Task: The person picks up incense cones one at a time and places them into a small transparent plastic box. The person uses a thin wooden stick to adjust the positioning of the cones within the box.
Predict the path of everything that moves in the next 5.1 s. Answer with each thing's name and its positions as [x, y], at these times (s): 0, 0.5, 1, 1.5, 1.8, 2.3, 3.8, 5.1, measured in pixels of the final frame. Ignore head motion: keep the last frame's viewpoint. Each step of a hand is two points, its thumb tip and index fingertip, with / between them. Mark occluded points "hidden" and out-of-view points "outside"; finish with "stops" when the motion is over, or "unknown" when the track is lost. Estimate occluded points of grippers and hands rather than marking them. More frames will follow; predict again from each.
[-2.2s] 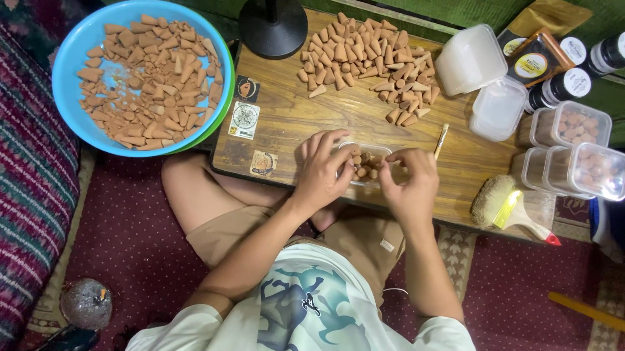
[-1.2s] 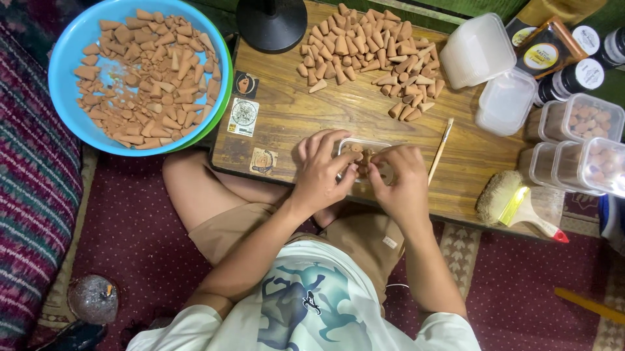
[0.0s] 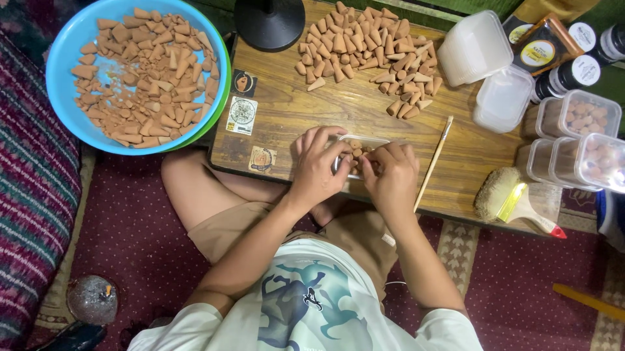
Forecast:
thin long-handled wooden brush: [426, 182] [426, 182] [426, 182] [426, 182] [426, 182] [426, 182] [429, 185] [469, 126]
left hand: [347, 159]/[347, 155] [356, 163]/[348, 151] [346, 149]/[348, 142] [346, 149]/[348, 137] [358, 161]/[352, 137] [351, 165]/[352, 136] [350, 153]/[345, 135] [355, 100]/[359, 85]
right hand: [364, 161]/[370, 164] [364, 163]/[370, 164] [373, 158]/[379, 155] [370, 157]/[376, 155] [377, 160]/[381, 153] [388, 157]/[385, 153] [426, 171]/[434, 164] [434, 108]/[431, 101]

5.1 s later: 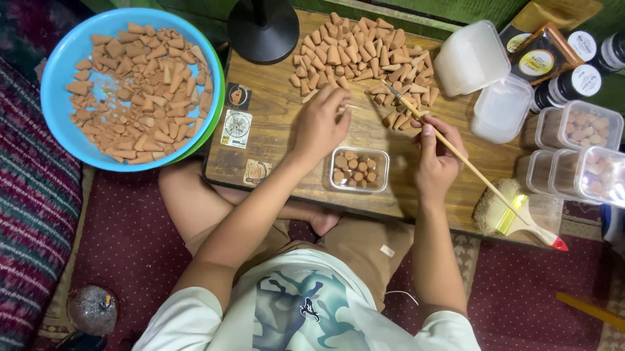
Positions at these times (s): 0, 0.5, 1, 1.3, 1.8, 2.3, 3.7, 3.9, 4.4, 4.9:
thin long-handled wooden brush: [457, 154] [459, 141] [469, 189] [448, 226] [446, 253] [443, 244] [436, 249] [434, 244] [440, 236] [440, 242]
brown incense cone: hidden hidden [346, 119] [344, 154] [320, 163] [320, 171] [329, 166] [330, 164] [324, 159] [323, 165]
left hand: [349, 114]/[352, 100] [370, 97]/[377, 88] [343, 132]/[345, 118] [337, 164]/[334, 156] [316, 171]/[313, 166] [319, 175]/[309, 166] [319, 164]/[328, 153] [316, 161]/[328, 152] [323, 167]/[321, 152] [325, 175]/[315, 161]
right hand: [428, 123]/[425, 117] [435, 116]/[432, 109] [443, 164]/[437, 158] [414, 198]/[409, 195] [400, 213]/[398, 210] [400, 209]/[394, 207] [389, 206]/[388, 207] [391, 211]/[388, 209] [400, 206]/[396, 204] [403, 203]/[399, 202]

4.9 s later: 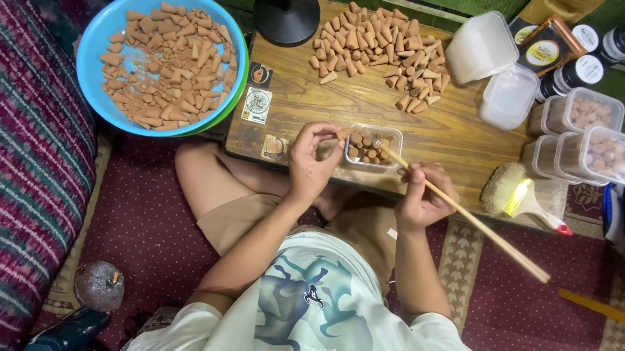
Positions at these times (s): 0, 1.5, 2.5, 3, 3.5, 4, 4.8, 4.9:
thin long-handled wooden brush: [454, 204] [451, 208] [482, 258] [444, 188] [427, 169] [421, 159] [426, 151] [426, 151]
brown incense cone: [344, 133] [350, 137] [360, 155] [354, 137] [355, 133] [366, 138] [382, 142] [381, 142]
left hand: [344, 142]/[336, 128] [346, 144]/[348, 129] [352, 160]/[360, 147] [356, 146]/[353, 122] [360, 138]/[356, 125] [370, 142]/[367, 133] [374, 140]/[378, 131] [373, 139]/[376, 131]
right hand: [418, 170]/[414, 171] [410, 180]/[405, 180] [425, 204]/[421, 207] [442, 170]/[444, 156] [428, 160]/[435, 150] [418, 150]/[427, 145] [385, 149]/[390, 143] [381, 152]/[388, 142]

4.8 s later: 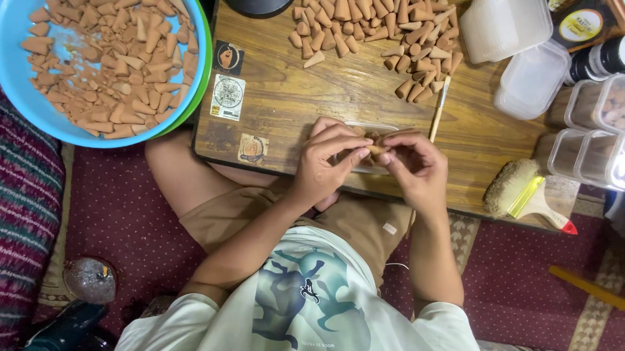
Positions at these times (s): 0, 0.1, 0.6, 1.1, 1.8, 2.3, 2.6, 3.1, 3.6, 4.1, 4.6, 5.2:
thin long-handled wooden brush: [428, 154] [428, 154] [428, 154] [428, 154] [428, 154] [428, 154] [428, 154] [428, 154] [428, 154] [428, 154] [430, 157] [478, 159]
brown incense cone: [377, 149] [375, 150] [383, 144] [367, 150] [363, 157] hidden hidden hidden hidden hidden hidden hidden
left hand: [367, 151]/[371, 142] [365, 149]/[369, 140] [352, 164]/[353, 156] [350, 164]/[352, 159] [353, 156]/[352, 152] [348, 143]/[353, 145] [340, 140]/[352, 143] [352, 160]/[359, 119] [355, 152]/[358, 118] [347, 143]/[351, 115] [336, 127]/[336, 110] [336, 107]/[340, 94]
right hand: [380, 155]/[386, 146] [375, 158]/[384, 146] [387, 148]/[395, 143] [365, 154]/[369, 149] [367, 166]/[372, 165] [363, 170]/[360, 171] [385, 166]/[368, 162] [382, 148]/[391, 134] [379, 146]/[389, 133] [403, 143]/[413, 132] [430, 144]/[439, 138] [456, 125]/[468, 109]

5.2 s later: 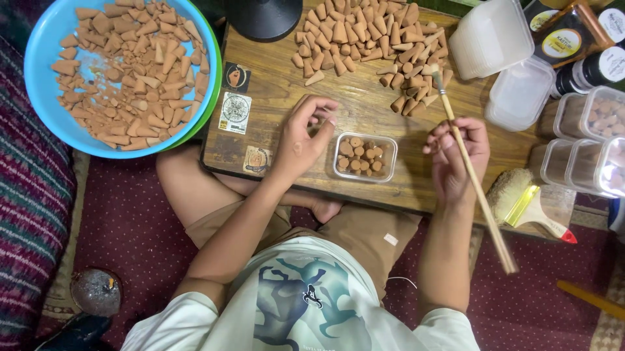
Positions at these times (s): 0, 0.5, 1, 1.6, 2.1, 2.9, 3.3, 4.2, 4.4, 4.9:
thin long-handled wooden brush: [470, 168] [513, 129] [530, 137] [463, 202] [437, 231] [442, 228] [444, 227] [442, 228] [458, 227] [444, 225]
brown incense cone: hidden hidden hidden [333, 123] [320, 156] [328, 160] stops
left hand: [334, 121]/[337, 108] [381, 68]/[386, 57] [405, 49]/[418, 44] [329, 130]/[323, 112] [315, 164]/[317, 145] [323, 162]/[328, 146] [322, 162]/[327, 147] [326, 169]/[323, 152] [322, 164]/[321, 145] [320, 163]/[321, 142]
right hand: [448, 136]/[459, 121] [486, 92]/[479, 87] [505, 100]/[497, 97] [424, 172]/[419, 163] [389, 197]/[386, 188] [400, 195]/[394, 188] [402, 196]/[395, 190] [401, 191]/[395, 188] [400, 197]/[395, 195] [411, 194]/[404, 189]

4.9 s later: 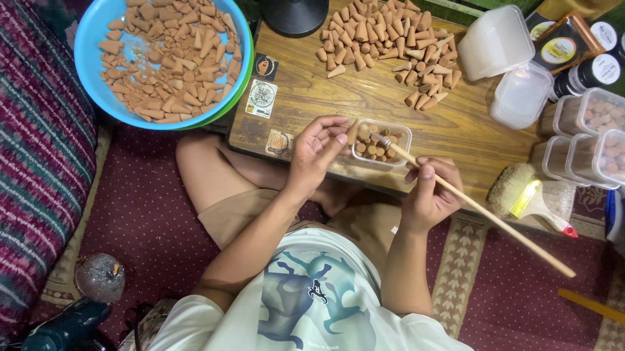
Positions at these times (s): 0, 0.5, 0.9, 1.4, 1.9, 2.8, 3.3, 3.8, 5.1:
thin long-handled wooden brush: [459, 194] [464, 199] [454, 200] [453, 197] [458, 192] [459, 198] [472, 200] [460, 196] [464, 192]
brown incense cone: [353, 132] [351, 131] [349, 133] [326, 136] [328, 135] [345, 133] [349, 137] [348, 138] [347, 142]
left hand: [344, 136]/[345, 118] [346, 136]/[345, 119] [344, 137]/[346, 121] [336, 130]/[345, 124] [342, 133]/[344, 129] [342, 132]/[348, 123] [345, 135]/[352, 125] [343, 134]/[352, 126] [349, 143]/[349, 138]
right hand: [428, 166]/[420, 164] [418, 164]/[412, 163] [411, 164]/[406, 164] [413, 166]/[406, 164] [419, 163]/[412, 162] [415, 163]/[408, 162] [411, 171]/[407, 175] [423, 167]/[415, 167] [418, 162]/[413, 169]

